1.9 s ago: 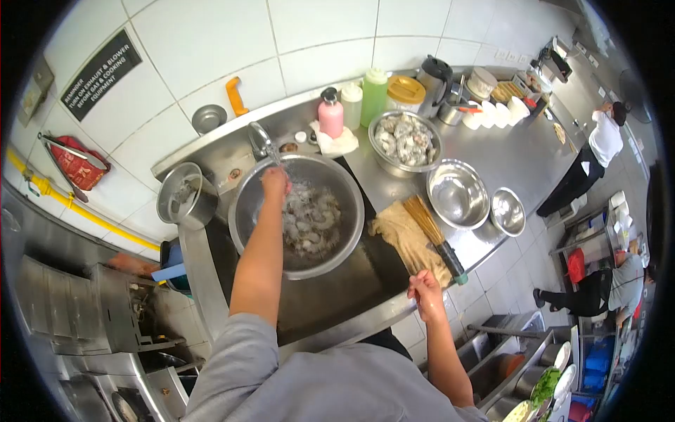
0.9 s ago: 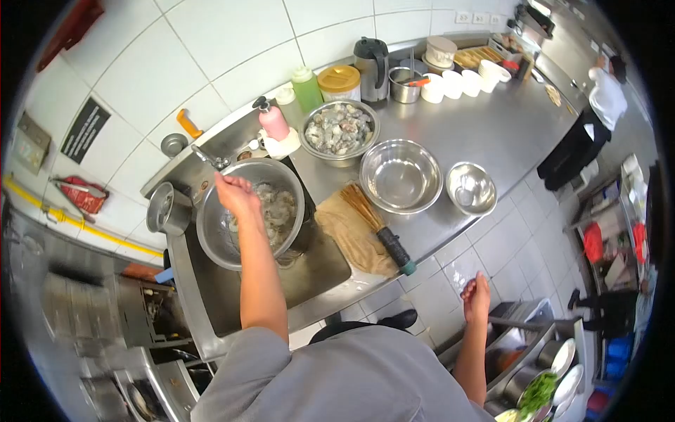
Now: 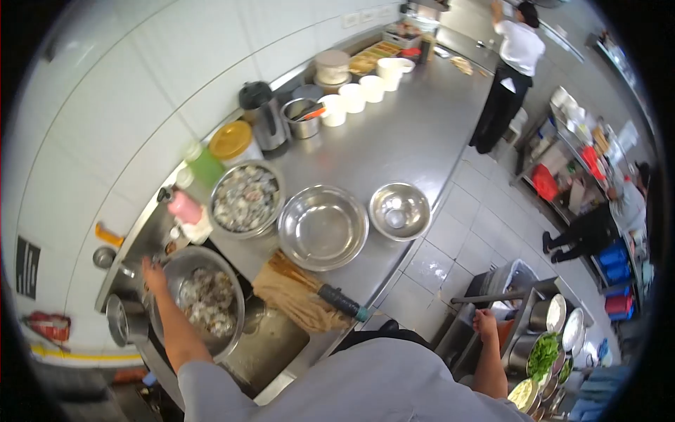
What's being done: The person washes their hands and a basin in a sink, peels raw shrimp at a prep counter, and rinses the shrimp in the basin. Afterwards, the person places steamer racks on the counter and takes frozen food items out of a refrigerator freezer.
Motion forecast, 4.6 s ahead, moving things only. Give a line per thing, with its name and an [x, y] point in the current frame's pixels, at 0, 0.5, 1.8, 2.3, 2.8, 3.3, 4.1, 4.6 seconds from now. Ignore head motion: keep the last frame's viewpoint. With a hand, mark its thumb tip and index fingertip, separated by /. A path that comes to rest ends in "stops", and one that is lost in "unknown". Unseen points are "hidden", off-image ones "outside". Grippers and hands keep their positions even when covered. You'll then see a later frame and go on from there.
left hand: [155, 264]/[145, 256] [160, 249]/[159, 254] [527, 199]/[525, 200] [563, 214]/[561, 215] [583, 247]/[581, 248] [600, 281]/[599, 281] [614, 330]/[612, 331] unknown
right hand: [477, 309]/[478, 312] [489, 270]/[488, 274] [548, 275]/[546, 274] [581, 278]/[578, 278] unknown

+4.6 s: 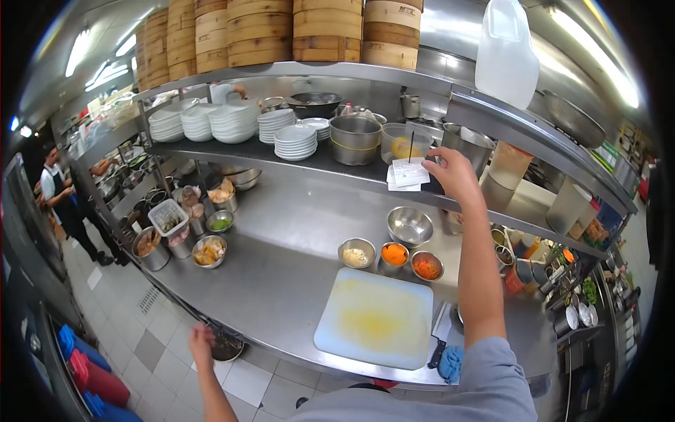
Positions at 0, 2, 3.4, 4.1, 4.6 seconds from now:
white paper order slip: [410, 171] [394, 172] stops
light bamboo steamer basket: hidden [291, 297] [303, 270] stops
perforated metal steamer disc: hidden hidden hidden [364, 93] [302, 269]
perforated metal steamer disc: hidden hidden hidden [366, 95] [295, 272]
left hand: [202, 326]/[205, 326] [280, 68]/[270, 12] [295, 300]/[296, 293] [289, 280]/[292, 277] [264, 273]/[269, 271]
right hand: [426, 165]/[433, 157] [299, 311]/[295, 303] [347, 135]/[351, 130] [375, 89]/[379, 81] [303, 262]/[313, 250]

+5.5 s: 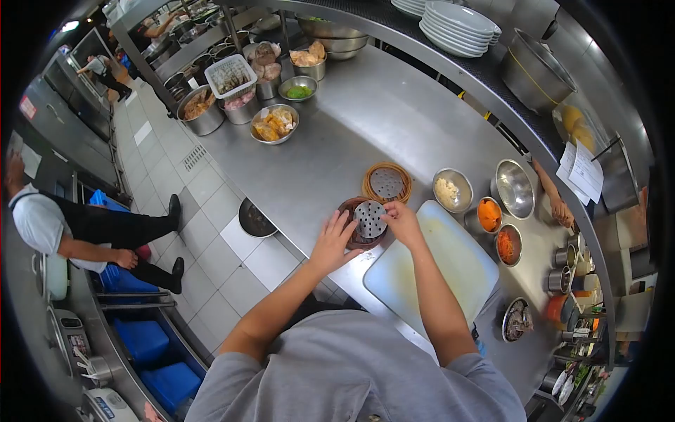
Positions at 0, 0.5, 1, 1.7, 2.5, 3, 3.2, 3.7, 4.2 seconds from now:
perforated metal steamer disc: [369, 219] [348, 224] [328, 225] hidden hidden hidden hidden hidden hidden
left hand: [361, 253]/[358, 222] [318, 256]/[318, 229] [203, 276]/[203, 271] [147, 275]/[152, 278] [105, 186]/[108, 188] [103, 161]/[105, 164] [96, 147]/[97, 148] [74, 99]/[74, 99] [63, 92]/[61, 93]
right hand: [384, 213]/[389, 207] [358, 216]/[360, 213] [226, 249]/[228, 241] [201, 185]/[205, 186] [154, 146]/[156, 146] [140, 110]/[142, 111] [126, 98]/[128, 99] [130, 101]/[132, 102] [130, 91]/[131, 92]

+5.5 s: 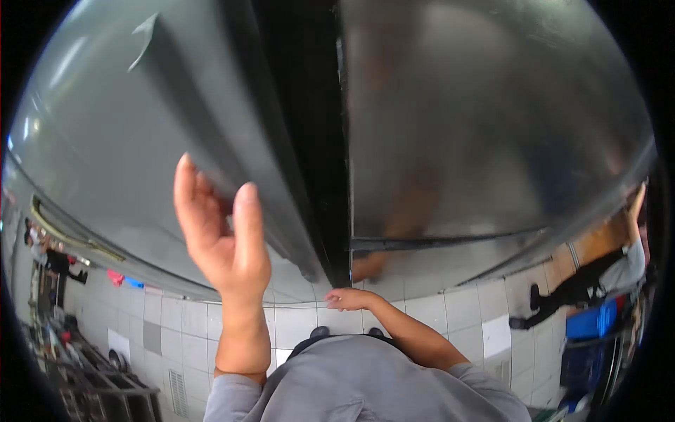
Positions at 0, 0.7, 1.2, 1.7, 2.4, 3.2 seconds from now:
gray freezer door: [137, 158] [92, 325] [84, 345] [73, 329] stops
right hand: [329, 306]/[326, 299] [340, 317]/[334, 312] [198, 258]/[190, 232] [161, 132]/[159, 112] [144, 123]/[143, 104] [136, 202]/[138, 186]

